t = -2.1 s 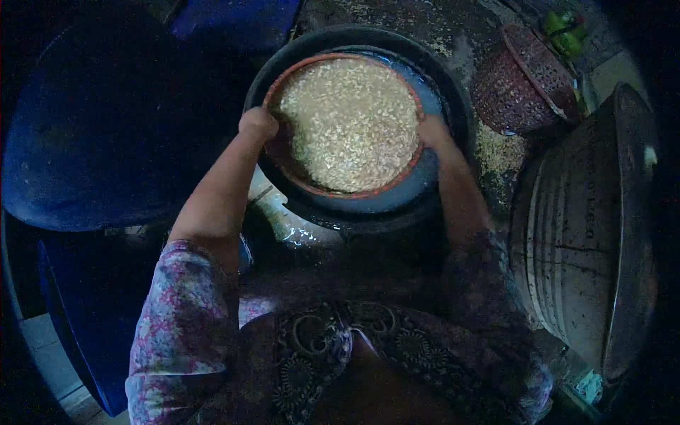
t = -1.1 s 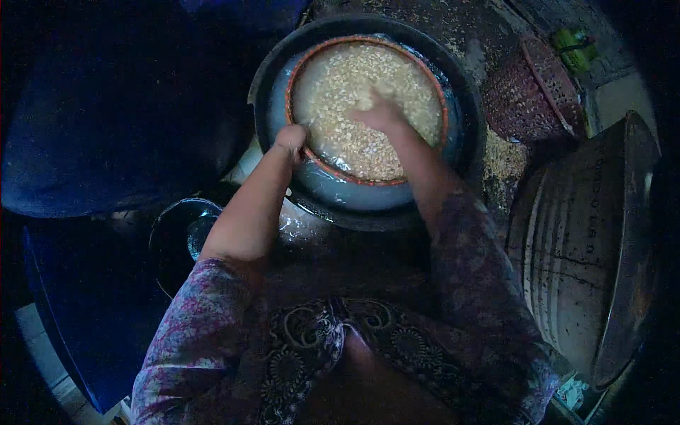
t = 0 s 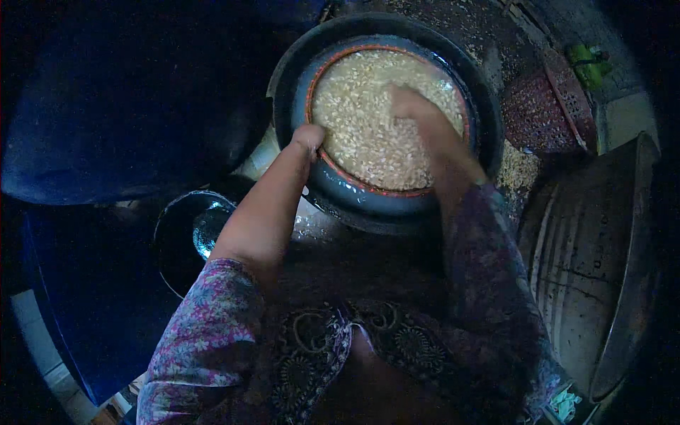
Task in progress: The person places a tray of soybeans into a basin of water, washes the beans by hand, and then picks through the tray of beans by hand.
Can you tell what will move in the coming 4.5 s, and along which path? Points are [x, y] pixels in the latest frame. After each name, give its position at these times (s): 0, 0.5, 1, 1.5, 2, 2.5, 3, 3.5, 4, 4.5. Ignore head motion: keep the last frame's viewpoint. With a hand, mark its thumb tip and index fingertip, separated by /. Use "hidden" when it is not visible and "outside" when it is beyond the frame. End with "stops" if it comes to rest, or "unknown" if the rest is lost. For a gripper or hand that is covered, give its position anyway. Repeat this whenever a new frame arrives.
left hand: [312, 153]/[314, 146] [317, 153]/[322, 143] [310, 161]/[314, 148] [326, 125]/[312, 127] [320, 129]/[310, 125] [318, 112]/[306, 115] [313, 125]/[310, 124] [316, 146]/[314, 141] [317, 143]/[315, 143] [315, 148]/[313, 143]
right hand: [396, 123]/[392, 92] [415, 126]/[408, 104] [413, 131]/[409, 116] [463, 120]/[464, 120] [455, 126]/[457, 130] [456, 127]/[459, 129] [452, 128]/[459, 125] [383, 161]/[373, 124] [367, 129]/[359, 102] [391, 122]/[385, 89]

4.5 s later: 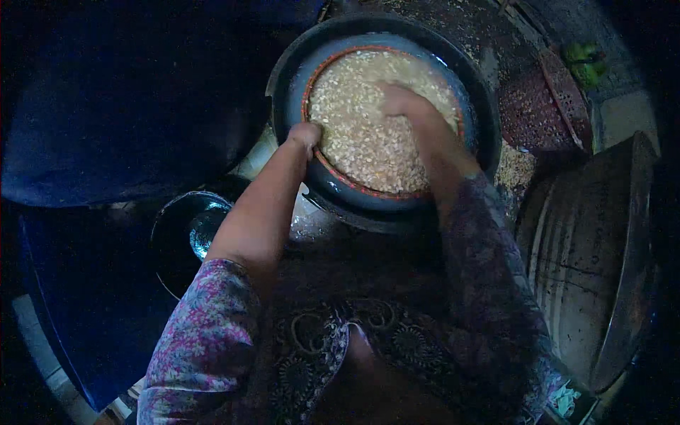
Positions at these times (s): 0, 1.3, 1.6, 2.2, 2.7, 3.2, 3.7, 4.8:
round woven bamboo tray of soybeans: [382, 122] [383, 127] [383, 123] [381, 122] [369, 121] [382, 121] [379, 119] [385, 128]
left hand: [311, 147]/[310, 142] [307, 143]/[304, 140] [316, 125]/[309, 125] [304, 118]/[296, 116] [306, 116]/[294, 118] [313, 136]/[316, 139] [310, 154]/[309, 149] [319, 140]/[322, 142]
right hand: [385, 120]/[379, 88] [384, 122]/[385, 117] [450, 121]/[452, 123] [450, 122]/[453, 124] [451, 123]/[452, 127] [422, 114]/[433, 97] [409, 148]/[406, 111] [399, 160]/[382, 135]

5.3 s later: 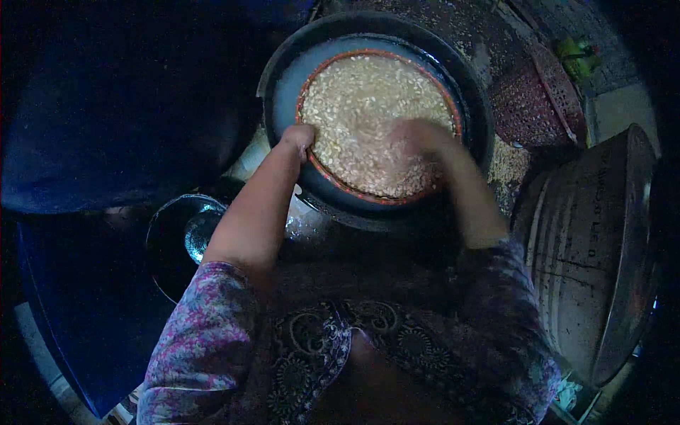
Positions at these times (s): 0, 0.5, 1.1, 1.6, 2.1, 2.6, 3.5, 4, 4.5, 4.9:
round woven bamboo tray of soybeans: [378, 125] [376, 124] [379, 123] [361, 129] [376, 126] [373, 127] [371, 132] [378, 133] [373, 131] [371, 127]
left hand: [302, 155]/[300, 144] [297, 125]/[288, 123] [301, 118]/[287, 118] [299, 121]/[290, 123] [315, 148]/[313, 142] [305, 148]/[303, 146] [305, 148]/[308, 148] [309, 152]/[309, 152] [306, 142]/[308, 145] [304, 147]/[301, 147]
right hand: [401, 145]/[393, 132] [441, 127]/[444, 129] [439, 122]/[444, 124] [441, 121]/[444, 126] [386, 119]/[403, 102] [400, 139]/[389, 110] [352, 150]/[341, 129] [357, 139]/[351, 118] [370, 127]/[369, 116] [442, 122]/[443, 116]

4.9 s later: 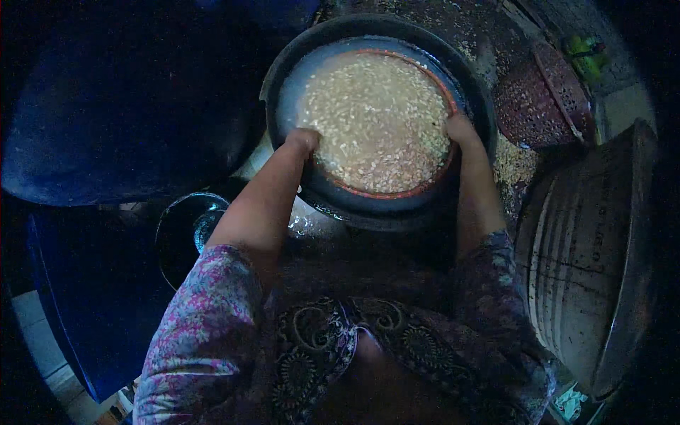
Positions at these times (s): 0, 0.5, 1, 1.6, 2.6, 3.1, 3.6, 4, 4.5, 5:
round woven bamboo tray of soybeans: [379, 123] [355, 124] [370, 127] [366, 122] [365, 124] [372, 129] [373, 127] [370, 125] [380, 126] [358, 129]
left hand: [313, 141]/[310, 141] [298, 136]/[288, 134] [289, 141]/[282, 137] [296, 129]/[289, 130] [303, 143]/[306, 146] [311, 136]/[309, 142] [306, 134]/[307, 140] [305, 128]/[299, 132] [301, 127]/[288, 127] [283, 126]/[275, 126]
right hand: [450, 119]/[452, 114] [441, 122]/[443, 123] [439, 122]/[441, 121] [439, 128]/[444, 126] [348, 157]/[335, 129] [366, 129]/[359, 106] [371, 118]/[370, 99] [450, 114]/[454, 108] [446, 118]/[449, 125] [443, 119]/[448, 126]

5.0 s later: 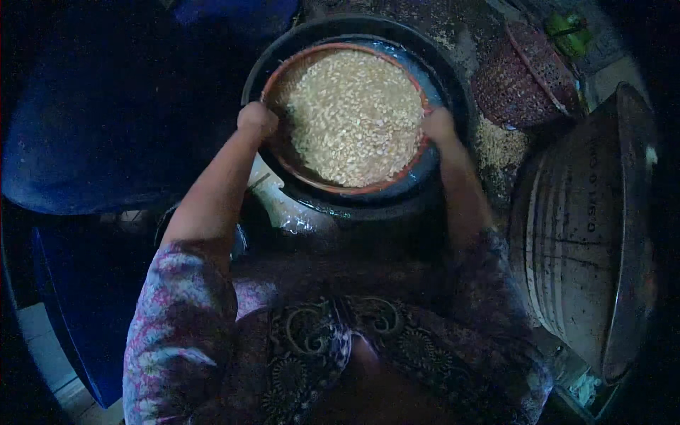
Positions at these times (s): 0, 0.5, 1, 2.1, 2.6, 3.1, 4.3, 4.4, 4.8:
round woven bamboo tray of soybeans: [345, 118] [358, 115] [357, 117] [357, 119] [360, 121] [352, 120] [354, 129] [370, 134] [354, 122]
left hand: [273, 118]/[265, 120] [290, 130]/[284, 130] [294, 139]/[293, 143] [292, 130]/[295, 138] [294, 133]/[295, 140] [289, 125]/[282, 125] [281, 143]/[270, 137] [288, 145]/[277, 138] [278, 150]/[271, 142]
right hand: [430, 105]/[435, 112] [430, 109]/[438, 100] [359, 167]/[339, 129] [354, 154]/[340, 132] [353, 126]/[348, 118] [427, 111]/[433, 118] [433, 119]/[435, 116] [449, 120]/[447, 120] [453, 108]/[460, 100]

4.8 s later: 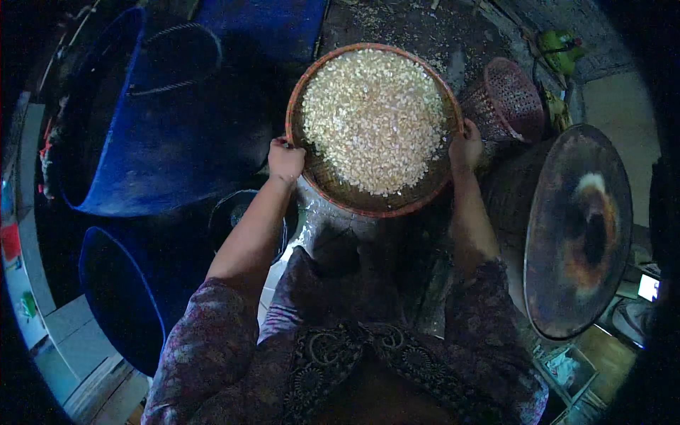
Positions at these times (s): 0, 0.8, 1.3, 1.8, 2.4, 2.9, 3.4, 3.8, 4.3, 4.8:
round woven bamboo tray of soybeans: [374, 130] [396, 126] [398, 130] [395, 139] [385, 145] [412, 165] [395, 161] [402, 160] [397, 152] [417, 162]
left hand: [298, 149]/[288, 138] [330, 155]/[328, 131] [336, 164]/[336, 147] [332, 166]/[333, 151] [336, 192]/[331, 171] [416, 238]/[392, 221] [390, 233]/[367, 223] [393, 235]/[363, 226] [418, 218]/[405, 200] [422, 211]/[415, 195]
right hand: [460, 127]/[466, 120] [470, 123]/[474, 116] [472, 123]/[475, 115] [473, 129]/[475, 119] [447, 117]/[447, 107] [440, 92]/[436, 83] [428, 78]/[423, 68] [442, 89]/[436, 76] [442, 88]/[439, 74] [435, 147]/[432, 146]

